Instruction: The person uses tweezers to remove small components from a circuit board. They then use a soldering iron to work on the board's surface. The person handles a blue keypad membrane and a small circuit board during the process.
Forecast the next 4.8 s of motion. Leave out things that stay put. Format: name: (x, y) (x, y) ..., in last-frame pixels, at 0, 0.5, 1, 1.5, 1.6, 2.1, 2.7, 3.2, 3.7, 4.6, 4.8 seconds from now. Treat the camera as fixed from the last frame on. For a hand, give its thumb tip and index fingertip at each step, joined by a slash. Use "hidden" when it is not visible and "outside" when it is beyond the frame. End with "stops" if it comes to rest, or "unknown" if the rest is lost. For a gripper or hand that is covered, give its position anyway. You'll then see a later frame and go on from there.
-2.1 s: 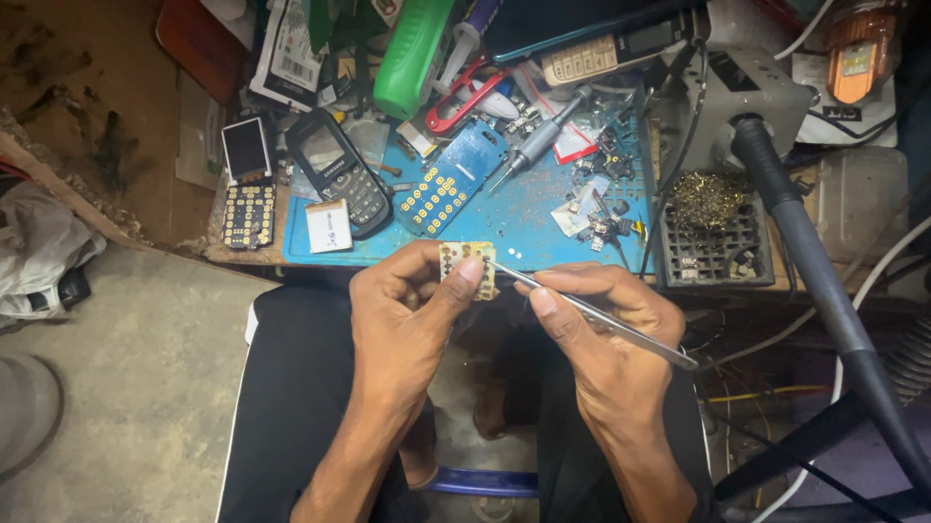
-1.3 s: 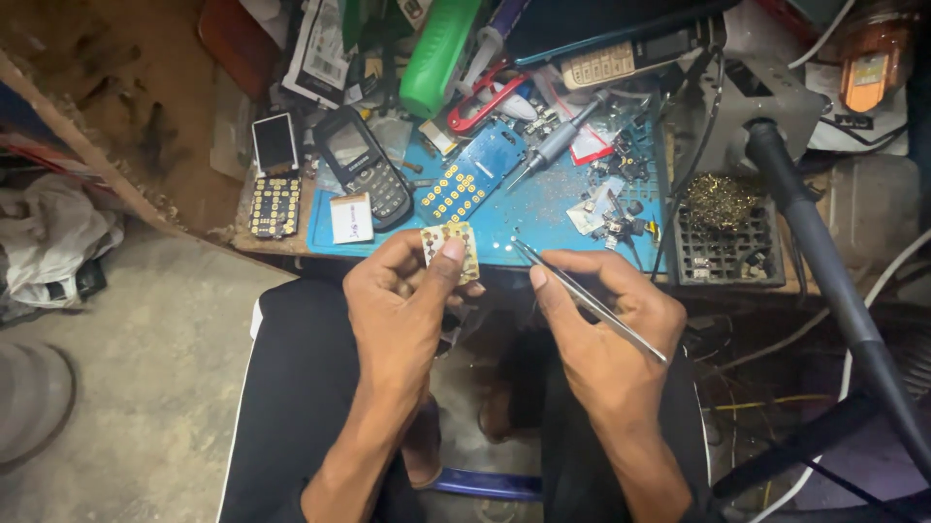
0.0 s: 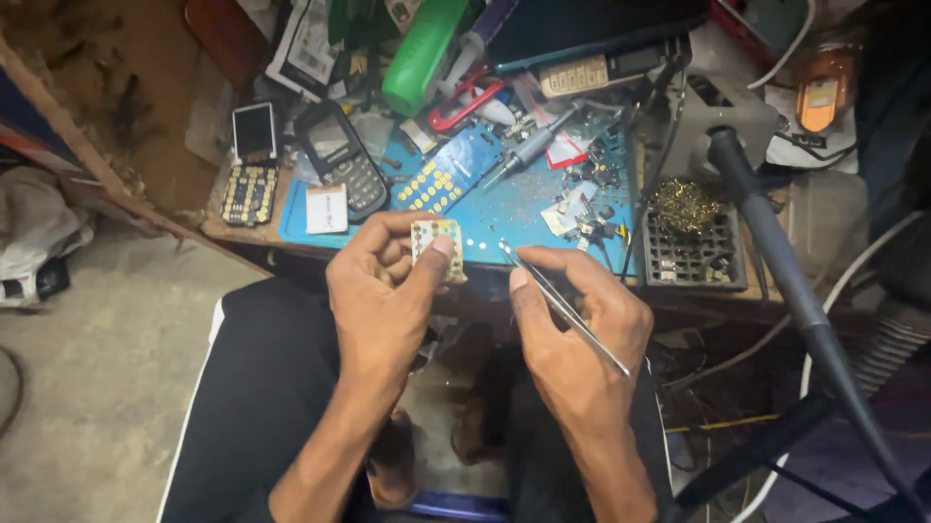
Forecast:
metal tweezers: (566, 309) (576, 303) (580, 297) (600, 300) (599, 299) (614, 298) (607, 285) (591, 298) (589, 294) stops
small white and yellow keypad membrane with metal domes: (436, 248) (442, 247) (443, 247) (443, 242) (444, 241) (455, 242) (464, 239) (464, 230) (469, 229) stops
left hand: (445, 242)/(437, 221) (448, 237)/(440, 217) (449, 236)/(439, 220) (448, 232)/(440, 218) (450, 229)/(440, 213) (465, 233)/(455, 207) (472, 233)/(460, 207) (471, 222)/(472, 229) (475, 219)/(480, 234) (477, 215)/(486, 231) (479, 218)/(488, 234)
right hand: (519, 275)/(529, 252) (524, 269)/(526, 234) (532, 264)/(524, 222) (553, 257)/(528, 222) (556, 250)/(530, 218) (559, 249)/(541, 220) (566, 238)/(550, 220) (545, 250)/(544, 238) (534, 245)/(544, 240) (538, 255)/(547, 239) (533, 254)/(544, 238)

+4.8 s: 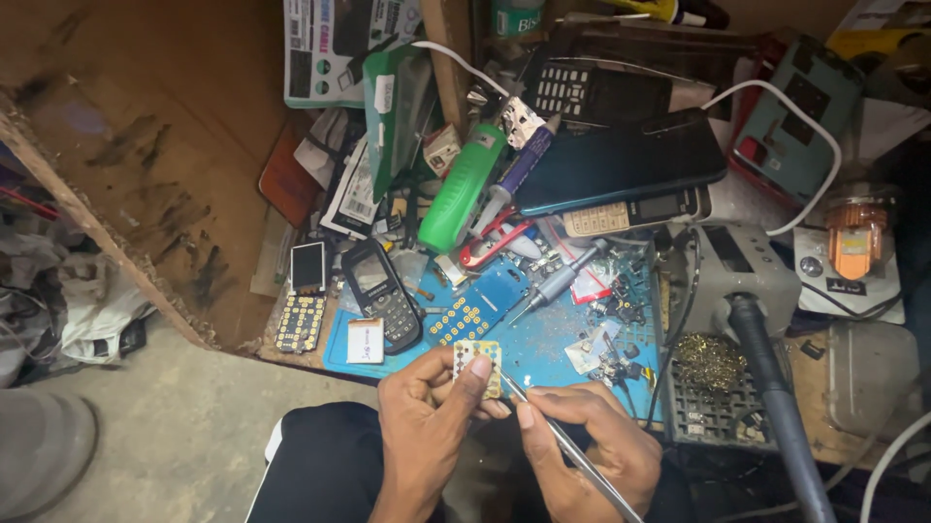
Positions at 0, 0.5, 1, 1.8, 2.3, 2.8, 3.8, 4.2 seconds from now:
small white and yellow keypad membrane with metal domes: (477, 369) (478, 370) (478, 369) (468, 366) (457, 369) (500, 401) (474, 367) (475, 368)
left hand: (480, 361)/(491, 371) (483, 363)/(491, 373) (481, 363)/(492, 370) (473, 361)/(482, 371) (462, 365)/(447, 332) (506, 405)/(483, 359) (459, 365)/(469, 362) (460, 366)/(470, 364)
right hand: (526, 407)/(536, 394) (523, 407)/(536, 393) (526, 408)/(536, 393) (541, 408)/(545, 397) (527, 407)/(541, 401) (529, 409)/(541, 376) (524, 413)/(537, 397) (518, 414)/(531, 402)

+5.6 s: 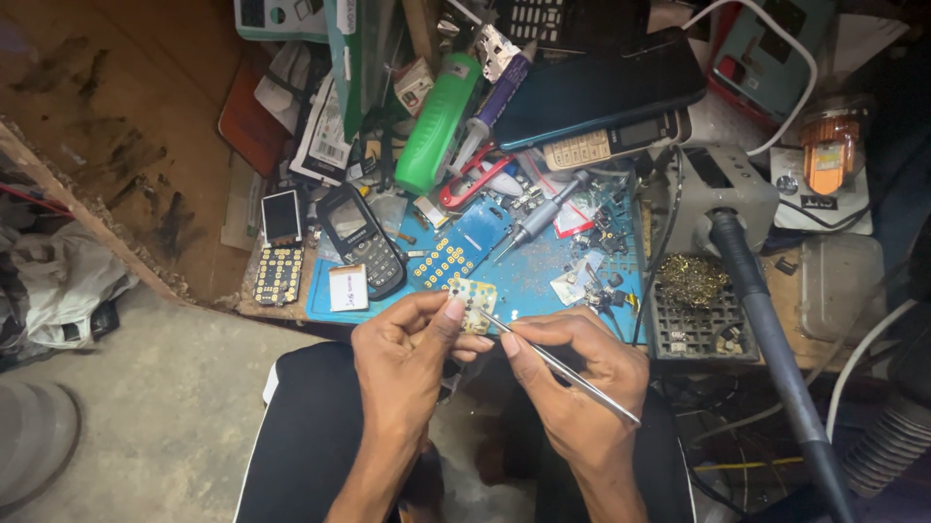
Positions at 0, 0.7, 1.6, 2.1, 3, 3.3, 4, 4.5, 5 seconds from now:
small white and yellow keypad membrane with metal domes: (471, 307) (435, 297) (447, 303) (501, 336) (470, 321) (463, 317) stops
left hand: (457, 302)/(465, 299) (420, 296)/(429, 289) (433, 302)/(425, 288) (487, 334)/(487, 315) (471, 320)/(478, 308) (464, 314)/(474, 302) (464, 312)/(473, 313) stops
right hand: (510, 339)/(519, 329) (521, 331)/(530, 329) (519, 338)/(530, 333) (522, 337)/(535, 306) (525, 335)/(532, 311) (515, 342)/(528, 328) stops

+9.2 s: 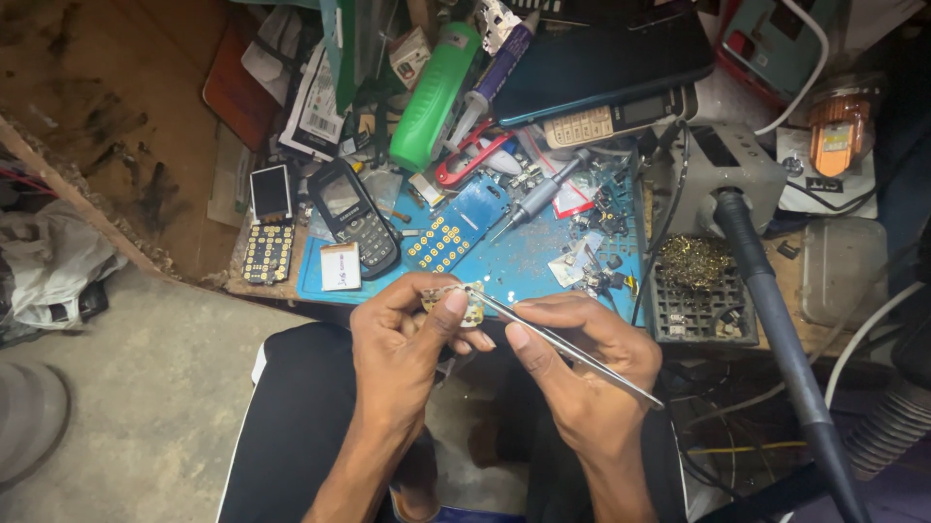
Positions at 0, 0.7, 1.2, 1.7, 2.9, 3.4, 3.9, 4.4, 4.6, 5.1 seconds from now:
metal tweezers: (566, 347) (567, 345) (567, 345) (567, 344) (567, 344) (566, 345) (565, 347) (567, 348) (602, 343) (589, 360)
small white and yellow keypad membrane with metal domes: (452, 305) (453, 307) (453, 307) (453, 306) (453, 308) (452, 308) (451, 310) (452, 309) (455, 315) (472, 328)
left hand: (461, 295)/(469, 293) (461, 297)/(466, 292) (463, 296)/(468, 294) (463, 297)/(468, 295) (464, 298)/(469, 296) (464, 297)/(469, 295) (461, 298)/(468, 296) (461, 298)/(469, 296) (463, 307)/(470, 304) (485, 324)/(461, 290)
right hand: (517, 334)/(525, 312) (519, 333)/(526, 314) (518, 332)/(522, 313) (516, 333)/(521, 313) (517, 333)/(519, 313) (516, 334)/(520, 315) (514, 337)/(519, 320) (515, 336)/(519, 314) (564, 319)/(545, 290) (517, 325)/(530, 301)

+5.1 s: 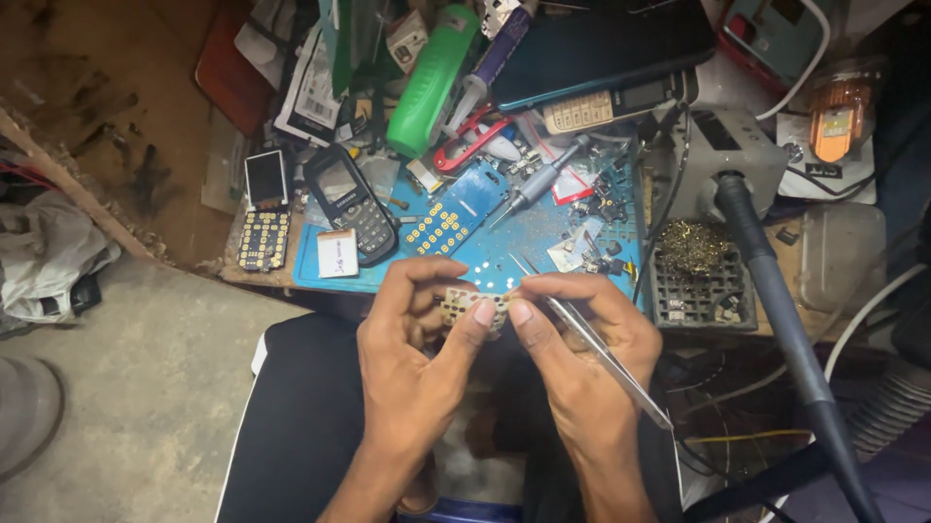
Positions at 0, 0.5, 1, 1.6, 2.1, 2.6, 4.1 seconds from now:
metal tweezers: (592, 341) (602, 339) (593, 337) (594, 348) (580, 351) (582, 346) (631, 329)
small white and yellow keypad membrane with metal domes: (474, 311) (488, 301) (499, 300) (502, 292) (501, 290) (502, 291) (539, 280)
left hand: (487, 306)/(463, 272) (503, 310)/(458, 279) (496, 309)/(486, 287) (501, 306)/(490, 288) (500, 304)/(486, 289) (496, 306)/(486, 288) (464, 277)/(461, 256)
right hand: (520, 307)/(533, 284) (526, 300)/(544, 278) (521, 304)/(537, 280) (524, 305)/(537, 289) (513, 303)/(526, 290) (517, 301)/(529, 288) (570, 277)/(591, 268)

